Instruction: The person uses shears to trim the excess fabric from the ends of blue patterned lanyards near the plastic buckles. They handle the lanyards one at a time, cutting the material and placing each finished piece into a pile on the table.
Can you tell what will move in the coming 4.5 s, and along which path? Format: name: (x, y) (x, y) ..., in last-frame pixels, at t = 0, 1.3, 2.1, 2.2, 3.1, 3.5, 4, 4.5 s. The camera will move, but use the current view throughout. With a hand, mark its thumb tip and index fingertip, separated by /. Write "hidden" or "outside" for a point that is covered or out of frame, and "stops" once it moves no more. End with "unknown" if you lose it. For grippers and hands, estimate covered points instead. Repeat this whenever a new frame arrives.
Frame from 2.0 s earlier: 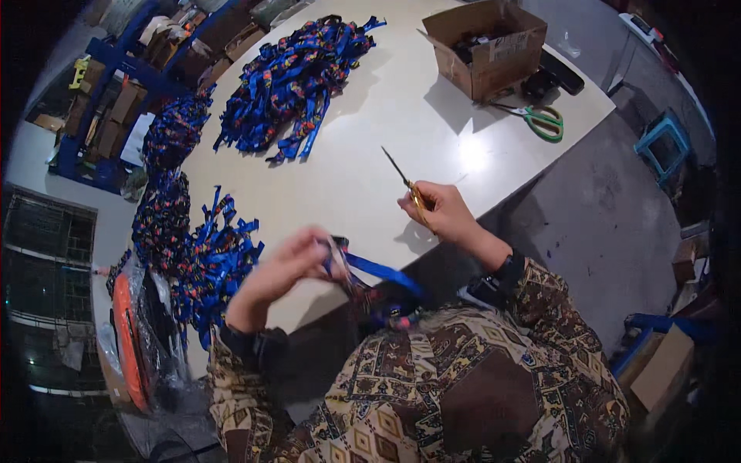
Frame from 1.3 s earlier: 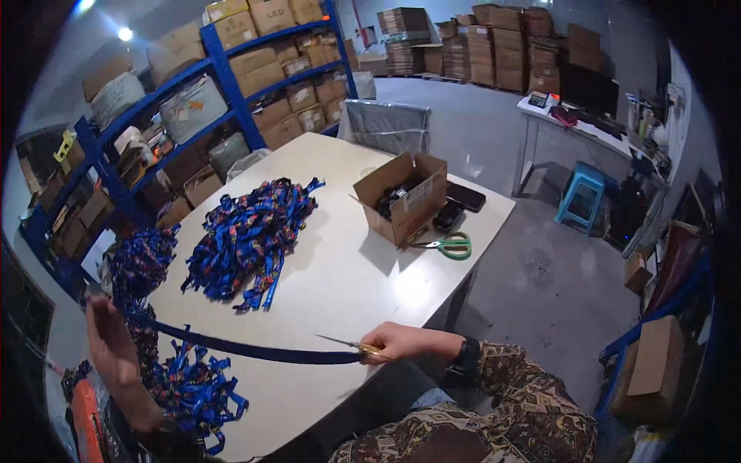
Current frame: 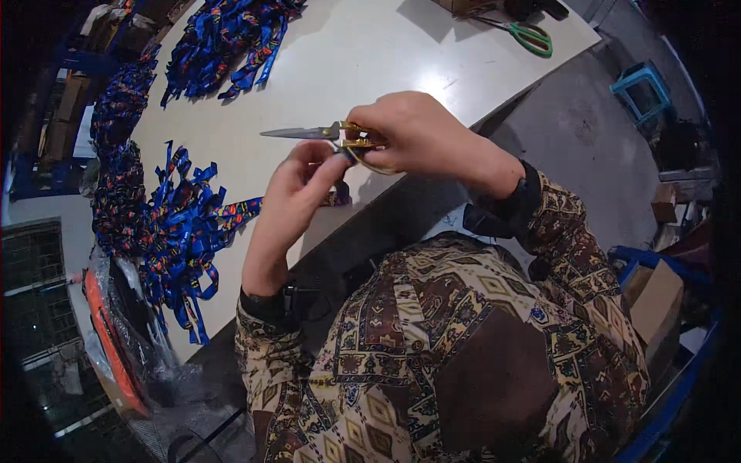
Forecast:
gold-handled shears: (339, 132) (418, 63) (398, 158) (397, 157) (394, 158) (391, 172) (390, 171) (392, 165)
blue patterned lanyard: (340, 162) (313, 154) (321, 151) (320, 152) (318, 150) stops
left hand: (336, 159)/(336, 161) (308, 159)/(335, 153) (311, 158)/(334, 151) (310, 158)/(333, 154) (307, 154)/(332, 144) stops
right hand: (370, 145)/(362, 127) (410, 91)/(421, 79) (410, 182)/(428, 155) (409, 180)/(426, 154) (406, 171)/(425, 149) (393, 165)/(426, 209) (393, 159)/(422, 207) (402, 143)/(427, 201)

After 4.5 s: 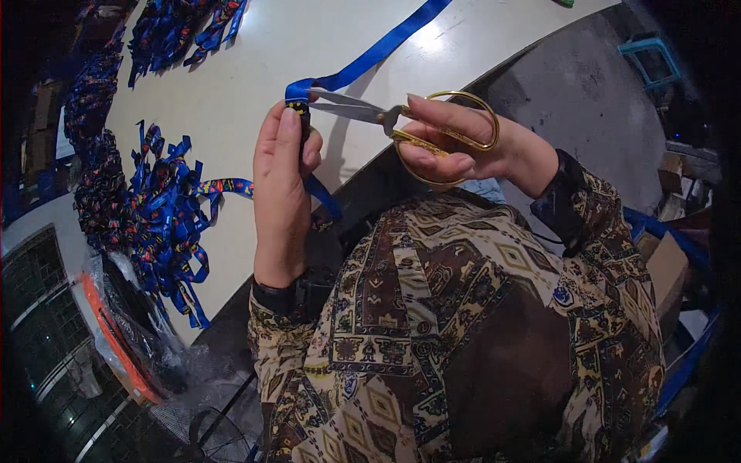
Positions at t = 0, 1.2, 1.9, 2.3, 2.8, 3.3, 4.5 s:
gold-handled shears: (391, 119) (393, 136) (399, 137) (406, 140) (407, 150) (360, 72) (353, 57)
blue patterned lanyard: (298, 102) (301, 105) (309, 107) (313, 103) (325, 106) (343, 117) (340, 110)
left hand: (288, 109)/(312, 97) (296, 113)/(320, 103) (298, 114)/(317, 116) (306, 112)/(322, 109) (312, 110)/(327, 107) (335, 129)/(346, 139) (335, 123)/(346, 130)
right hand: (403, 92)/(437, 163) (392, 164)/(437, 171) (400, 159)/(446, 178) (423, 135)/(449, 184) (418, 149)/(449, 185) (347, 110)/(367, 127) (336, 96)/(355, 99)

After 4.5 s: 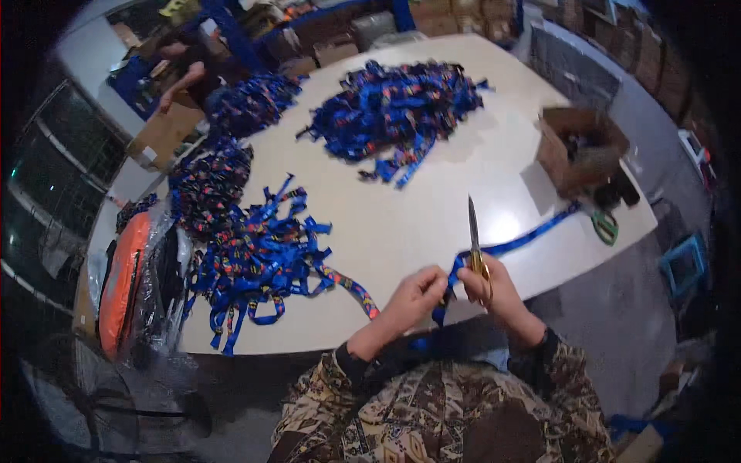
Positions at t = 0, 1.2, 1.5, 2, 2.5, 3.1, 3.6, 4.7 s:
gold-handled shears: (476, 252) (486, 312) (483, 313) (473, 265) (470, 255) (485, 247) (489, 307) (485, 316)
right hand: (458, 271)/(463, 276) (489, 319)/(497, 347) (484, 324)/(493, 346) (461, 288)/(467, 295) (456, 279)/(458, 282) (467, 267)/(466, 272) (496, 309)/(494, 340) (483, 327)/(494, 348)

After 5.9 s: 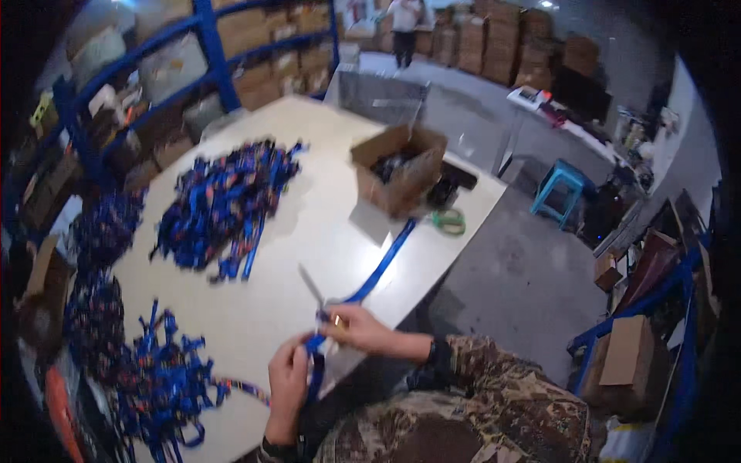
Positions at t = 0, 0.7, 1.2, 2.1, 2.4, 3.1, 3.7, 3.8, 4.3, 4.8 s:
gold-handled shears: (326, 310) (329, 324) (329, 324) (356, 327) (350, 322) (333, 318) (333, 304) (334, 302) (335, 326) (360, 326)
blue patterned lanyard: (315, 343) (313, 349) (324, 350) (327, 358) (329, 354) (330, 338) (327, 338) (324, 337) (325, 343) (325, 346)
left hand: (300, 347)/(309, 346) (299, 360)/(306, 359) (327, 355)/(328, 361) (324, 358)/(326, 368) (324, 353)/(330, 360) (315, 341)/(321, 340) (333, 351)/(336, 351) (326, 347)/(332, 345) stops
right hand: (318, 330)/(325, 331) (335, 363)/(342, 349) (335, 351)/(339, 345) (362, 351)/(366, 343) (353, 346)/(357, 339) (336, 345)/(341, 352) (325, 329)/(333, 335) (326, 328)/(333, 334) (341, 345)/(341, 332) (354, 359)/(356, 351)

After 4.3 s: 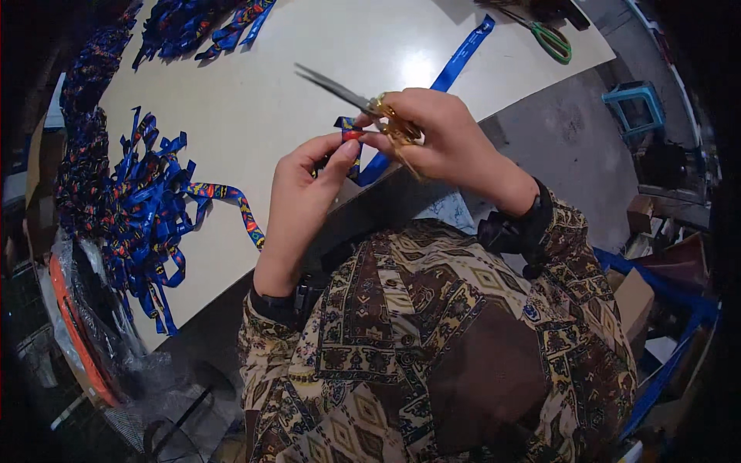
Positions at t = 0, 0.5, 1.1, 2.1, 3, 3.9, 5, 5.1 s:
gold-handled shears: (373, 109) (421, 115) (367, 124) (387, 103) (392, 94) (383, 92) (376, 112) (375, 119)
blue patterned lanyard: (351, 134) (351, 139) (358, 153) (363, 144) (362, 140) (368, 136) (367, 151) (370, 153)
right hand: (377, 141)/(379, 121) (399, 169)/(403, 155) (387, 145)/(387, 121) (381, 136)/(404, 136) (383, 124)/(394, 126) (379, 122)/(394, 120) (375, 140)/(383, 120) (376, 133)/(387, 117)

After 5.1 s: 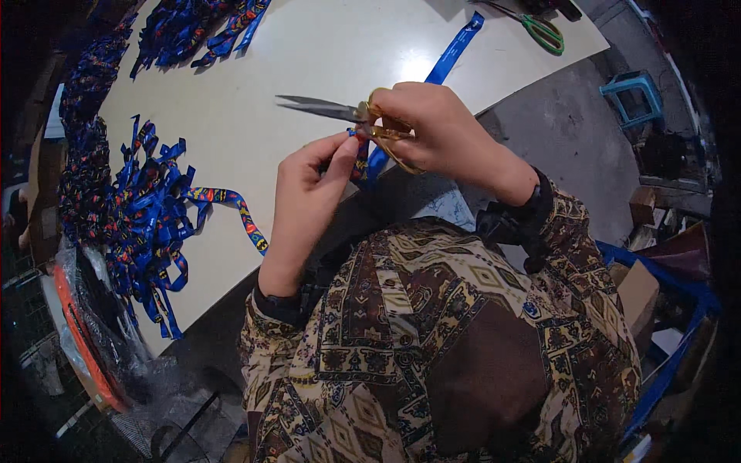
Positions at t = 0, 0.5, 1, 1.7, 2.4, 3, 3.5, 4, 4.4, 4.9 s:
gold-handled shears: (365, 117) (405, 91) (376, 141) (335, 40) (318, 110) (359, 84) (399, 150) (400, 158) (397, 158) (392, 155)
blue patterned lanyard: (361, 150) (356, 128) (289, 144) (86, 201) (234, 232) (326, 143) (311, 140) (318, 141) (321, 146) (314, 147)
left hand: (354, 143)/(363, 141) (344, 127)/(355, 130) (217, 131)/(236, 126) (69, 241)/(69, 231) (278, 110)/(315, 103) (311, 146)/(341, 158) (299, 141)/(310, 147) (307, 144)/(314, 146) (315, 149)/(321, 150) (308, 152)/(315, 149)
right hand: (366, 131)/(376, 115) (391, 133)/(409, 125) (387, 163)/(384, 155) (311, 72)/(305, 61) (316, 150)/(311, 139) (339, 122)/(342, 122) (406, 196)/(426, 158) (408, 193)/(430, 160) (404, 191)/(424, 161) (399, 185)/(419, 153)

